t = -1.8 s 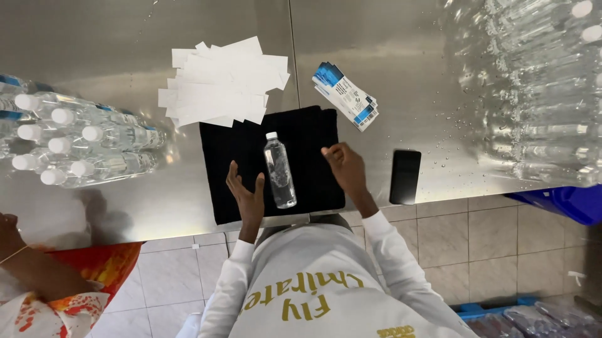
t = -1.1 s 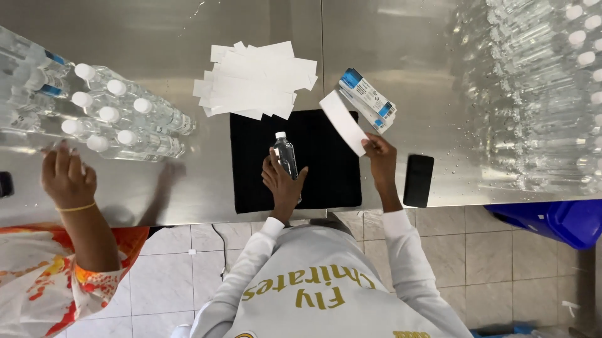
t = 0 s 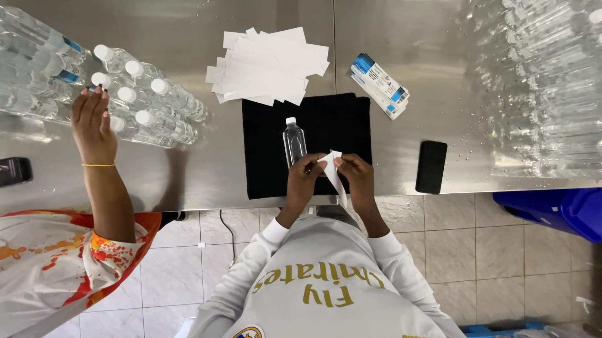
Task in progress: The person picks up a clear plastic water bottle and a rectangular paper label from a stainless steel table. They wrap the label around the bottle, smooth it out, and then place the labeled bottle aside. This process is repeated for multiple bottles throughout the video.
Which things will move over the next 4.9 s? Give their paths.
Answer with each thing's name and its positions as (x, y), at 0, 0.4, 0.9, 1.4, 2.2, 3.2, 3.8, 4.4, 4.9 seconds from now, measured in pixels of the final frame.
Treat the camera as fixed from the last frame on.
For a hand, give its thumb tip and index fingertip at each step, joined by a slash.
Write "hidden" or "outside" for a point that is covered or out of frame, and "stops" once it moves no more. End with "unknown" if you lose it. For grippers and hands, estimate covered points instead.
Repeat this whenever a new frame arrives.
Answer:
blue and white label: (334, 174) (304, 168) (330, 165) (342, 177) (370, 123) (305, 173) (301, 170) (301, 176) (301, 175)
left hand: (326, 160)/(325, 153) (282, 141)/(276, 131) (321, 157)/(317, 144) (335, 153)/(340, 147) (247, 77)/(216, 79) (302, 169)/(300, 159) (292, 180)/(293, 181) (292, 184)/(273, 177) (294, 182)/(281, 176)
right hand: (336, 158)/(337, 157) (336, 194)/(336, 186) (342, 157)/(346, 149) (339, 161)/(345, 152) (387, 141)/(385, 140) (335, 169)/(332, 164) (315, 170)/(317, 174) (314, 173)/(318, 172) (310, 173)/(315, 172)

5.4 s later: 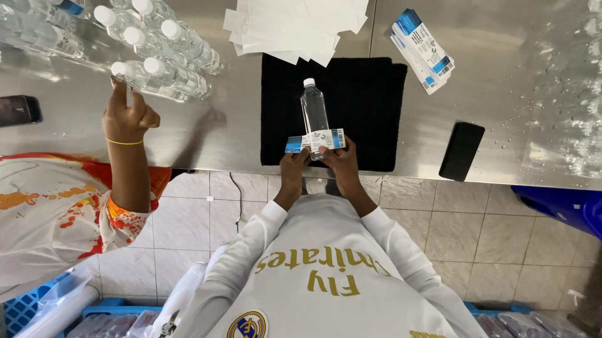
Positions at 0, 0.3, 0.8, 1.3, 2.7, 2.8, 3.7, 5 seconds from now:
clear plastic water bottle: (315, 119) (311, 122) (303, 133) (339, 137) (202, 96) (194, 96) (199, 81) (199, 81)
blue and white label: (315, 142) (329, 145) (324, 150) (334, 145) hidden hidden hidden hidden
clear plastic water bottle: hidden hidden hidden hidden hidden hidden outside (314, 123)
left hand: (311, 145)/(304, 146) (295, 138)/(281, 130) (321, 118)/(302, 115) (362, 149)/(331, 112) (214, 94)/(186, 119) (215, 84)/(180, 112) (280, 101)/(243, 102) (324, 135)/(295, 110)
right hand: (320, 147)/(341, 138) (324, 161)/(348, 131) (316, 158)/(330, 130) (328, 148)/(348, 124) (418, 124)/(426, 104) (468, 104)/(487, 86) outside (427, 72)/(432, 52)

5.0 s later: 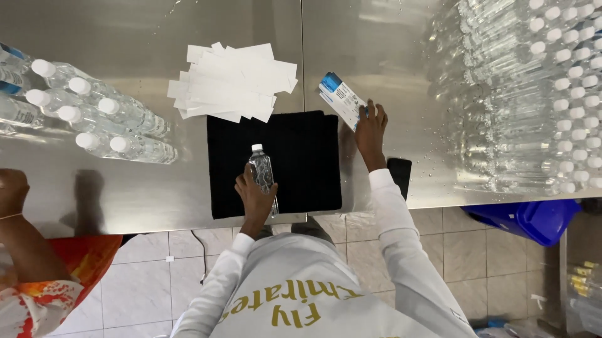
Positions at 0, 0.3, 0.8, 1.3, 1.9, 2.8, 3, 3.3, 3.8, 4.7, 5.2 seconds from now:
clear plastic water bottle: (262, 178) (281, 172) stops
blue and white label: (344, 100) (346, 101) (294, 163) (302, 180) (314, 191) (288, 182) (300, 181) (306, 175) (335, 142) (268, 186) (275, 189)
left hand: (277, 186)/(247, 165) (292, 180)/(264, 155) (270, 150)/(266, 143) (296, 171)/(296, 166) (310, 185)/(310, 176) (283, 165)/(273, 147) (293, 172)/(285, 155) (308, 187)/(308, 162) (216, 105)/(222, 101) (265, 187)/(256, 163) (264, 185)/(257, 172)
right hand: (360, 121)/(361, 106) (359, 121)/(358, 116) (318, 173)/(319, 166) (298, 178)/(300, 167) (319, 180)/(314, 177) (331, 177)/(323, 180) (315, 172)/(312, 170) (308, 177)/(305, 175) (366, 158)/(363, 156) (304, 192)/(302, 188) (303, 193)/(296, 192)

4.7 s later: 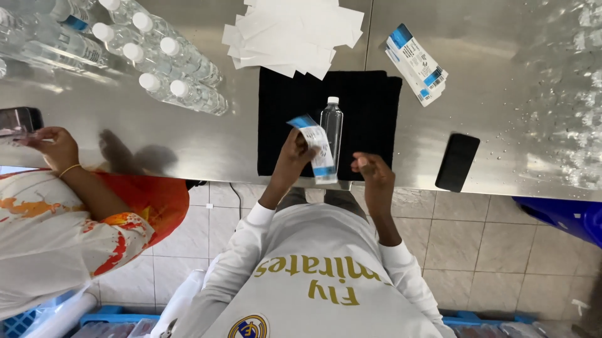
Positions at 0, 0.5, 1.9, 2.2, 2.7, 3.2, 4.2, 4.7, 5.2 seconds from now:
clear plastic water bottle: (330, 138) (330, 138) (330, 138) (330, 138) (330, 138) (334, 135) (322, 143) (341, 146) (321, 161)
blue and white label: (317, 147) (324, 151) (330, 160) (330, 161) (328, 161) (328, 158) (335, 164) (328, 158) (307, 161)
left hand: (314, 148)/(307, 122) (314, 145)/(307, 131) (328, 156)/(319, 166) (328, 158)/(320, 168) (328, 159)/(321, 169) (323, 158)/(312, 171) (335, 134)/(309, 121) (354, 169)/(324, 128) (314, 169)/(305, 141)
right hand: (357, 158)/(353, 154) (352, 159)/(344, 157) (338, 161)/(343, 163) (337, 162)/(342, 161) (335, 161)/(340, 163) (326, 163)/(348, 159) (333, 166)/(342, 138) (339, 152)/(360, 131) (302, 176)/(317, 142)

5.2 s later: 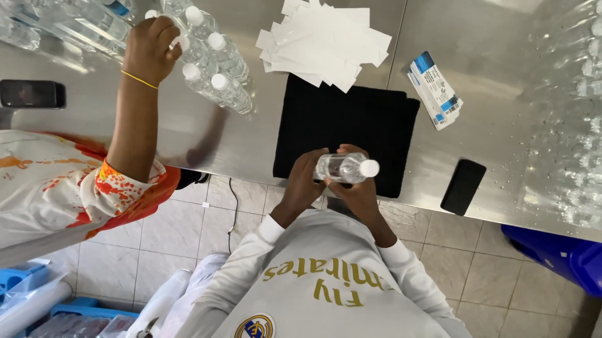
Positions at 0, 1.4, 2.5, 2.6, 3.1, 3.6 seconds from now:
clear plastic water bottle: (344, 169) (234, 106) stops
blue and white label: (328, 168) (239, 109) stops
clear plastic water bottle: hidden (576, 115) (393, 162) (393, 162) (386, 160) (339, 134)
blue and white label: hidden (433, 87) (405, 101) (396, 113) (303, 150) (268, 154)
left hand: (329, 177)/(325, 149) (400, 80)/(384, 69) (376, 78)/(378, 86) (371, 93)/(372, 101) (302, 126)/(304, 128) (260, 125)/(263, 132)
right hand: (321, 182)/(340, 151) (548, 121)/(575, 128) (408, 113)/(428, 98) (391, 122)/(412, 99) (381, 154)/(407, 145) (313, 150)/(325, 125)

